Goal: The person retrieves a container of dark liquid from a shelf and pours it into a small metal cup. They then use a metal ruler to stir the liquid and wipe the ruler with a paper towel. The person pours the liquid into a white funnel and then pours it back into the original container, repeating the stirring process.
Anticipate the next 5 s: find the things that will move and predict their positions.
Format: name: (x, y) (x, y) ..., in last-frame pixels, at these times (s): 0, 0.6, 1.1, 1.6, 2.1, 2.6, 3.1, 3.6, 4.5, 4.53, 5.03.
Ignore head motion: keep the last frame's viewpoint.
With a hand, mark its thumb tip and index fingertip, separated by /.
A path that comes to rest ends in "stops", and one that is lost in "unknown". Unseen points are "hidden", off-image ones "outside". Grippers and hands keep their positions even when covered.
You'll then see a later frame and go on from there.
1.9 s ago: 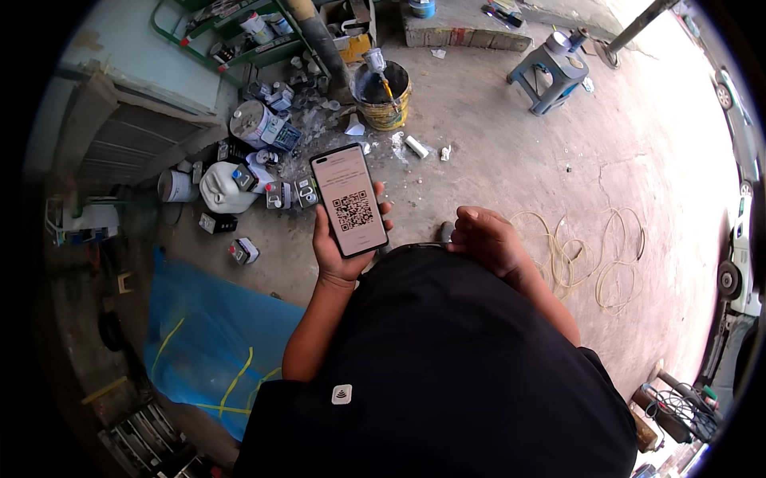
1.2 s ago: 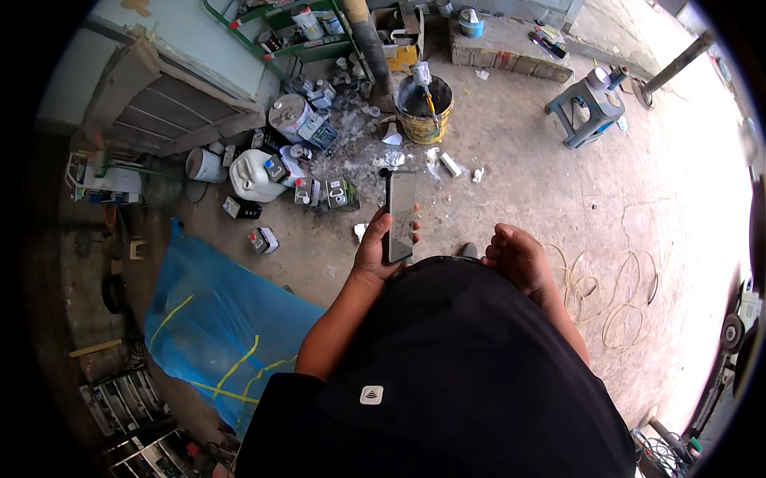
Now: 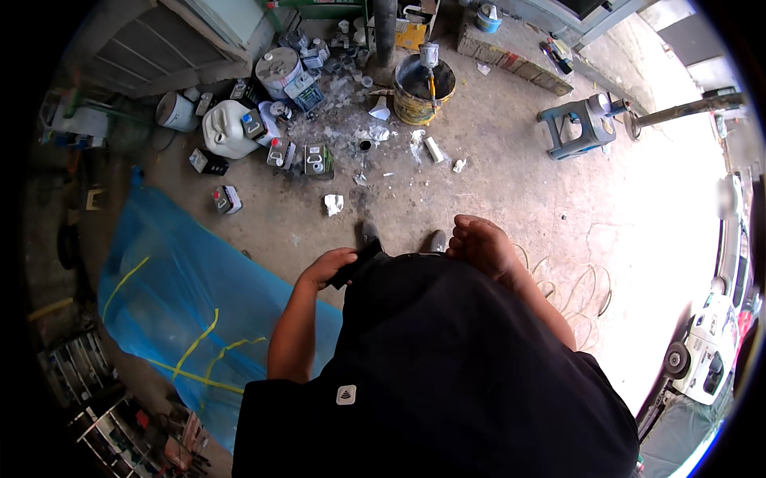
black smartphone: (354, 265) (312, 268) (303, 257) (272, 248) (244, 240) (221, 232) (225, 217) hidden hidden hidden hidden
left hand: (357, 258)/(363, 262) (312, 276)/(313, 273) (320, 246)/(327, 250) (305, 254)/(302, 251) (298, 230)/(292, 226) (219, 239)/(228, 227) (219, 226)/(232, 216) (255, 206)/(258, 206) (251, 199)/(255, 201) stops
right hand: (463, 221)/(463, 228) (407, 192)/(410, 199) (405, 175)/(404, 180) (385, 124)/(386, 130) (364, 99)/(366, 101) (295, 135)/(293, 139) (291, 148)/(296, 151) (292, 142)/(293, 147) (308, 136)/(311, 141) (308, 137)/(311, 143) (340, 174)/(340, 178)

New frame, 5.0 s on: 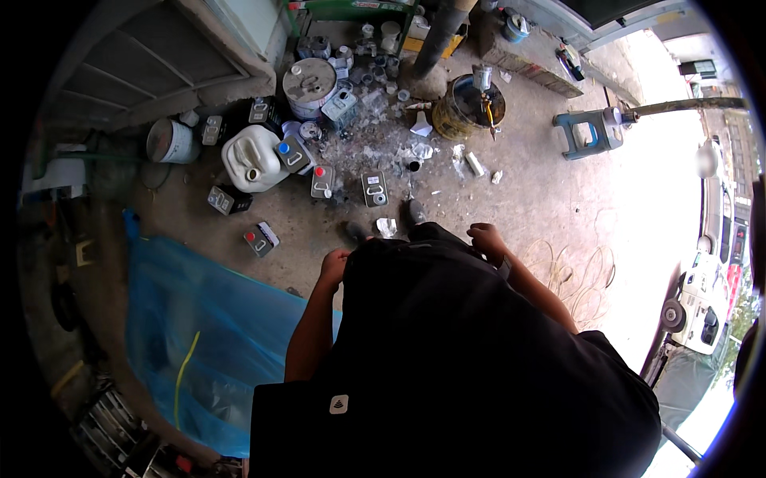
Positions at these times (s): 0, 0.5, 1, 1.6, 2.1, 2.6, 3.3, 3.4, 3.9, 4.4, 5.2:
long metal ruler: hidden hidden hidden hidden (343, 95) (343, 95) (343, 95) (343, 95) (342, 97) (351, 85) (367, 111)
left hand: (355, 260)/(354, 257) (310, 279)/(307, 281) (319, 280)/(316, 281) (373, 188)/(370, 190) (416, 137)/(393, 140) (405, 123)/(385, 125) (404, 123)/(385, 124) (405, 125)/(388, 126) (411, 138)/(395, 136) (414, 158)/(400, 155) (339, 288)/(337, 290)
right hand: (467, 231)/(470, 236) (468, 258)/(470, 264) (444, 207)/(446, 208) (392, 121)/(391, 117) (340, 54)/(347, 58) (328, 35)/(330, 41) (327, 42)/(326, 42) (337, 50)/(338, 49) (349, 106)/(354, 107) (372, 87)/(376, 92) (380, 126)/(384, 117)

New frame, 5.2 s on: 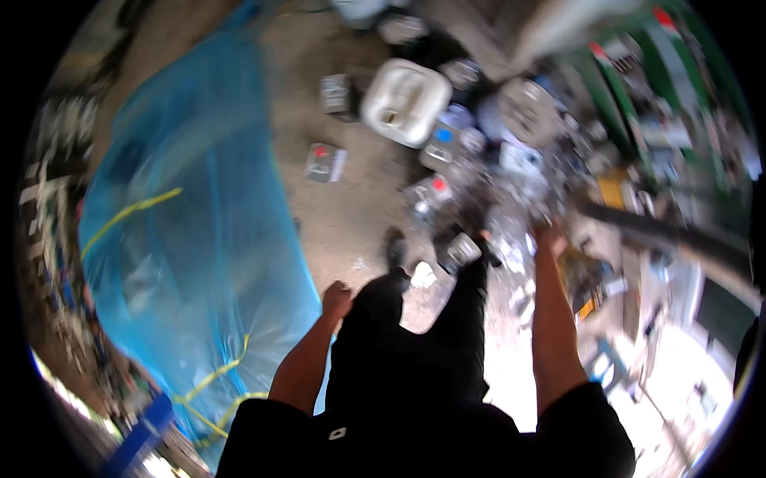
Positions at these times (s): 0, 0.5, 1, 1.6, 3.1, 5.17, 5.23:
long metal ruler: (545, 206) (548, 262) (588, 290) (593, 290) (581, 299) stops
metal can with black and green label: (456, 250) (456, 250) (456, 250) (456, 250) (457, 246) (502, 298) (507, 301)
left hand: (349, 294)/(345, 293) (361, 303)/(356, 305) (436, 318)/(432, 318) (469, 294)/(469, 289) (468, 251)/(465, 226) (505, 322)/(518, 301) (508, 322)/(523, 302)
right hand: (537, 230)/(547, 229) (520, 298)/(515, 299) (553, 317)/(549, 317) (573, 317)/(575, 314) (512, 292)/(515, 287) (512, 293)/(506, 294) (515, 295)/(509, 295)

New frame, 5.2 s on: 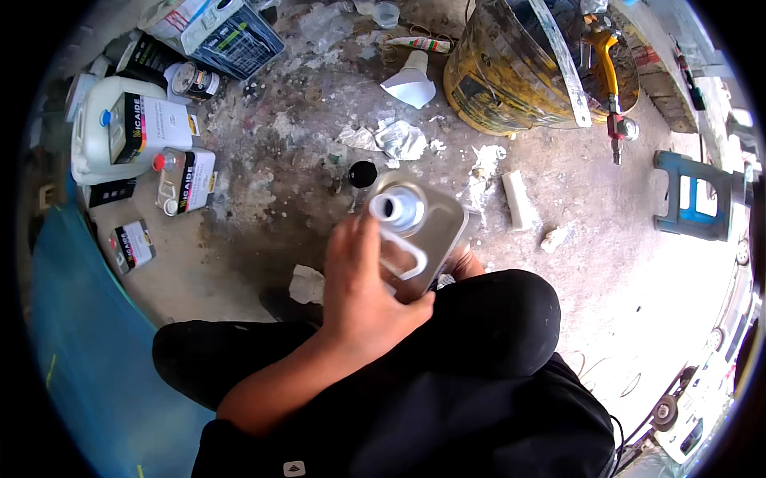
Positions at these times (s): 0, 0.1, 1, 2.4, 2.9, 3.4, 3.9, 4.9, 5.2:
metal can with black and green label: (413, 233) (426, 229) (443, 218) (427, 220) (427, 220) (426, 221) (424, 221) (424, 230) (399, 258)
left hand: (409, 294)/(368, 211) (425, 285)/(391, 201) (421, 219)/(401, 184) (404, 210)/(401, 190) (405, 210)/(401, 190) (405, 210)/(401, 188) (405, 209)/(401, 186) (403, 229)/(388, 189) (366, 284)/(336, 220)
right hand: (433, 205)/(420, 217) (440, 204)/(426, 216) (477, 204)/(460, 213) (476, 200)/(458, 208) (476, 202)/(457, 209) (477, 202)/(457, 208) (476, 204)/(455, 208) (460, 214)/(438, 215) (430, 218)/(410, 219)

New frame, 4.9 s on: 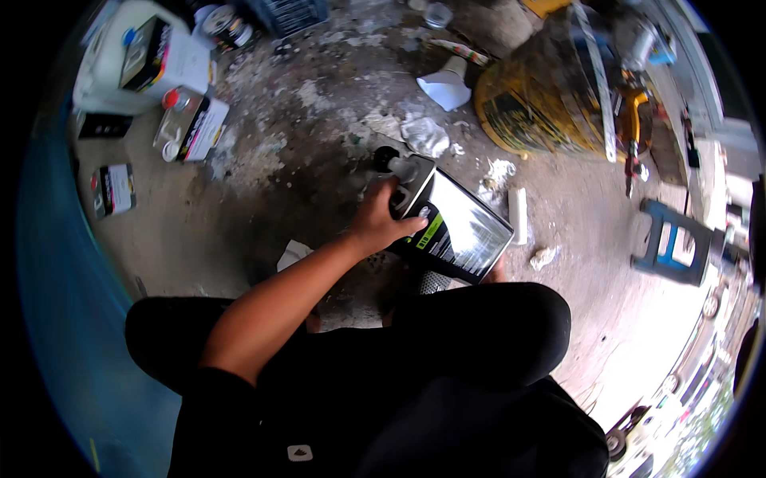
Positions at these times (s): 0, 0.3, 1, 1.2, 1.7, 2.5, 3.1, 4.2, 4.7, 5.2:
long metal ruler: (600, 76) (600, 76) (600, 76) (600, 76) (600, 76) (600, 76) (600, 76) (600, 76) (591, 51) (600, 33)
metal can with black and green label: (452, 221) (449, 242) (233, 148) (214, 139) (216, 121) (80, 107) stops
white paper towel roll: (518, 215) (518, 215) (518, 204) (509, 188) (553, 158) (280, 97) (392, 19) (542, 197) (508, 227) (508, 227)
white paper towel sheet: hidden hidden hidden hidden hidden hidden (272, 38) (200, 97) (245, 115) (266, 95)
left hand: (421, 220)/(409, 178) (393, 266)/(368, 196) (220, 159)/(186, 124) (206, 144)/(174, 118) (230, 123)/(200, 87) (268, 85)/(275, 88) (196, 45)/(213, 29) (173, 62)/(183, 56) (220, 68)/(238, 34) (248, 86)/(251, 55)
right hand: (472, 215)/(449, 213) (442, 214)/(420, 212) (512, 211)/(525, 198) (506, 205)/(512, 187) (564, 167)/(522, 127) (271, 73)/(268, 86) (384, 25)/(359, 11) (536, 218)/(542, 192) (590, 120)/(595, 125) (617, 99)/(618, 80)

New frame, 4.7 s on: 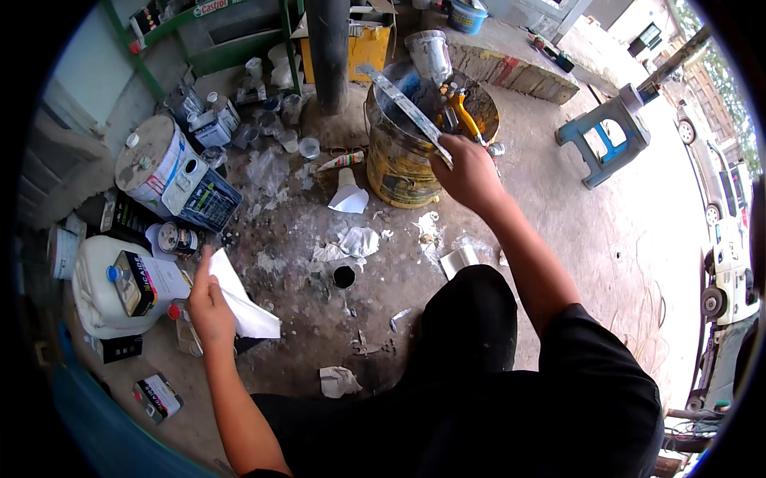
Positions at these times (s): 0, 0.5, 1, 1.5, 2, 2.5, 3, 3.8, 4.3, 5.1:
long metal ruler: (407, 110) (410, 86) (239, 258) (257, 284) (253, 272) (255, 272) (257, 281) (245, 287) (255, 291) (259, 290)
white paper towel sheet: (243, 301) (248, 283) (215, 251) (188, 262) (200, 249) (199, 254) (206, 253) (186, 260) (208, 263) (203, 278)
left hand: (211, 280)/(208, 255) (234, 283)/(223, 264) (199, 273)/(203, 258) (177, 283)/(179, 264) (181, 275)/(183, 253) (186, 280)/(185, 255) (187, 281)/(185, 258) (179, 281)/(182, 259) (203, 288)/(201, 266) (200, 292)/(200, 272)
right hand: (435, 160)/(443, 157) (442, 128)/(436, 111) (298, 300)/(285, 286) (328, 313)/(310, 301) (291, 309)/(293, 312) (291, 305)/(299, 311) (290, 309)/(293, 317) (288, 317)/(294, 321) (293, 314)/(283, 305) (309, 313)/(302, 301)

